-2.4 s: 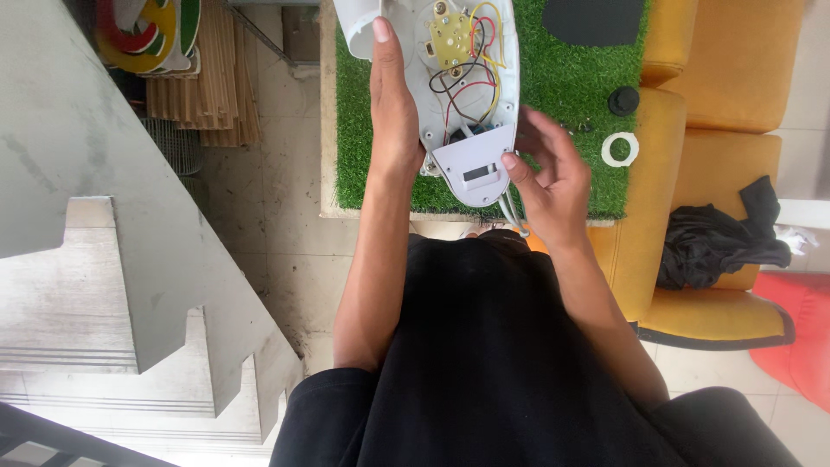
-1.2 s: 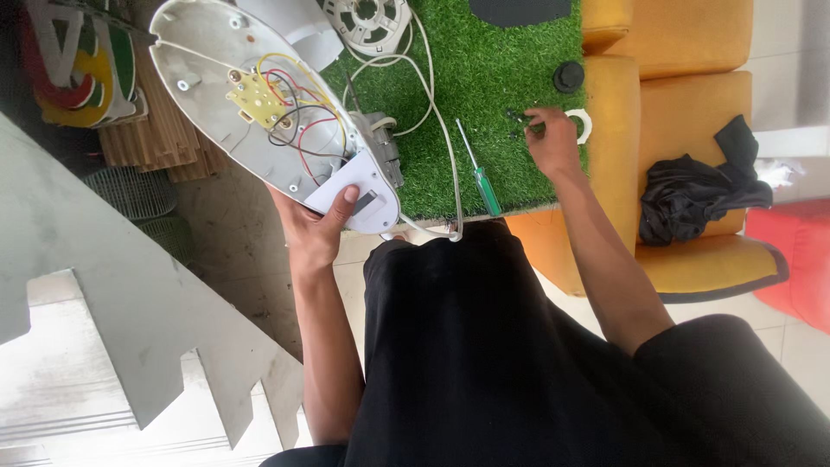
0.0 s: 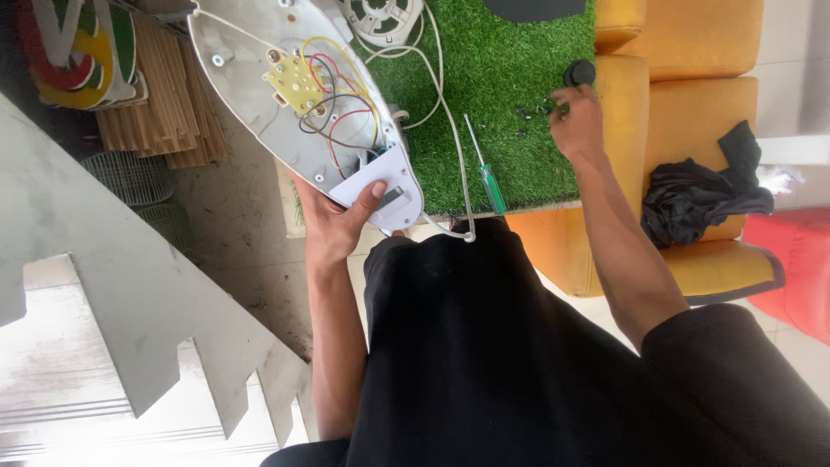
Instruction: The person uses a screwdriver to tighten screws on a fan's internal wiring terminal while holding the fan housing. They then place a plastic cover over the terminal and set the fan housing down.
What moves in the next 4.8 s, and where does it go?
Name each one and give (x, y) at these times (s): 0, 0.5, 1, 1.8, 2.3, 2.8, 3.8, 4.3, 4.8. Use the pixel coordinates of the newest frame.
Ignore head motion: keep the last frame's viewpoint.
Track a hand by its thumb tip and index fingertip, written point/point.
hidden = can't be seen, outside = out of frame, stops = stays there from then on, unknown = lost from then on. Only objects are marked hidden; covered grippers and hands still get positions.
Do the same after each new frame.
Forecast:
white fan housing with exposed wiring: (309, 101) (311, 101) (310, 103) (277, 145) (253, 139) (245, 157) (234, 176) (229, 186) (228, 192)
white slotted plastic cover: (384, 192) (384, 191) (384, 191) (356, 221) (325, 213) (303, 222) (297, 236) (293, 241) (294, 248)
left hand: (381, 186)/(317, 136) (382, 184)/(318, 133) (383, 183)/(319, 132) (350, 212)/(305, 168) (319, 203)/(278, 150) (299, 211)/(269, 161) (293, 226)/(260, 177) (288, 231)/(256, 184) (288, 238)/(257, 190)
right hand: (560, 113)/(553, 96) (552, 114)/(548, 104) (542, 120)/(538, 107) (560, 178)/(563, 171) (553, 219)/(552, 212) (556, 214)/(557, 208) (546, 215)/(548, 209) (544, 215)/(544, 208) (544, 208)/(544, 203)

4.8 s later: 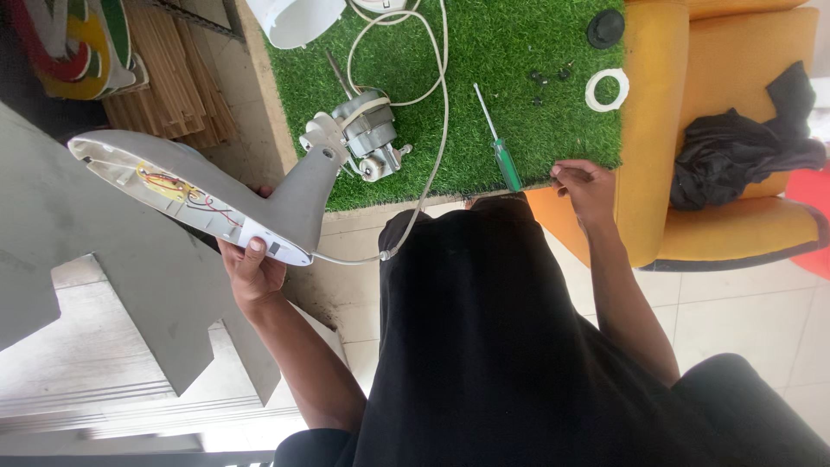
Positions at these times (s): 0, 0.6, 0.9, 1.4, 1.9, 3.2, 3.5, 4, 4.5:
white fan housing with exposed wiring: (195, 196) (187, 188) (180, 193) (180, 182) (190, 156) (200, 157) (204, 147) (212, 151) (233, 163)
white slotted plastic cover: (274, 245) (268, 242) (269, 242) (267, 237) (272, 230) (299, 224) (301, 220) (305, 221) (316, 223)
white plastic ring nut: (607, 90) (607, 90) (607, 90) (607, 90) (607, 90) (594, 88) (593, 82) (555, 70) (555, 70)
left hand: (261, 238)/(230, 187) (258, 235)/(226, 186) (257, 235)/(224, 185) (256, 231)/(227, 181) (261, 225)/(224, 173) (292, 217)/(234, 162) (294, 213)/(237, 158) (298, 215)/(237, 165) (308, 225)/(237, 177)
right hand: (556, 170)/(555, 163) (544, 126)/(542, 114) (520, 107)/(516, 91) (530, 119)/(522, 86) (546, 126)/(539, 91) (584, 126)/(598, 102) (570, 108)/(602, 61) (596, 132)/(599, 109) (574, 152)/(569, 138)

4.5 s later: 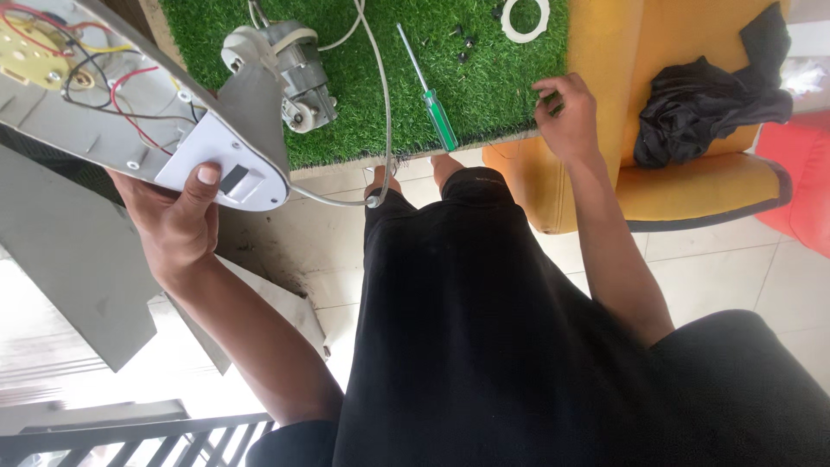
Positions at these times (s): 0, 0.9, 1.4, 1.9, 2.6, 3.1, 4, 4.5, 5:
white fan housing with exposed wiring: (104, 88) (182, 36) (171, 29) (176, 28) (164, 40) (156, 35) (125, 82) (146, 63) (150, 21)
white slotted plastic cover: (228, 171) (279, 150) (259, 167) (267, 170) (277, 166) (268, 163) (283, 156) (295, 146) (284, 133)
left hand: (210, 170)/(122, 111) (277, 139)/(166, 45) (268, 155)/(129, 38) (266, 151)/(140, 43) (256, 157)/(155, 62) (264, 153)/(156, 55) (277, 161)/(178, 112) (292, 147)/(198, 98) (283, 135)/(183, 67)
right hand: (543, 102)/(536, 86) (445, 97)/(426, 76) (288, 164)/(235, 118) (297, 197)/(240, 129) (306, 192)/(257, 143) (301, 189)/(238, 119) (487, 68)/(484, 50) (464, 73)/(468, 60) (380, 112)/(377, 94)

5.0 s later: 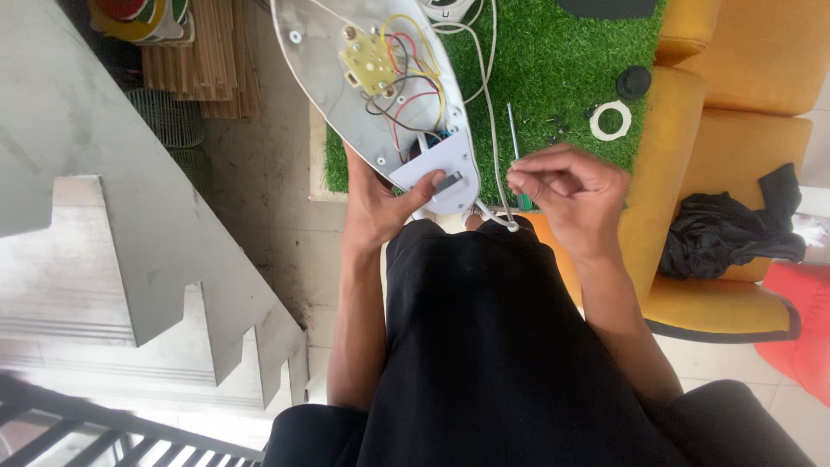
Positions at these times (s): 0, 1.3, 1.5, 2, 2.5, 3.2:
white fan housing with exposed wiring: (383, 80) (348, 66) (357, 76) (381, 148) (382, 113) (556, 62)
white slotted plastic cover: (440, 176) (403, 165) (402, 155) (423, 182) (412, 151) (520, 84)
left hand: (439, 178)/(385, 114) (403, 166)/(338, 89) (399, 155)/(334, 78) (419, 175)/(381, 112) (401, 129)/(370, 74) (550, 84)/outside
right hand: (516, 179)/(522, 166) (552, 189)/(544, 186) (532, 228)/(525, 226) (476, 319)/(474, 311) (427, 368)/(427, 360) (355, 309)/(361, 301)

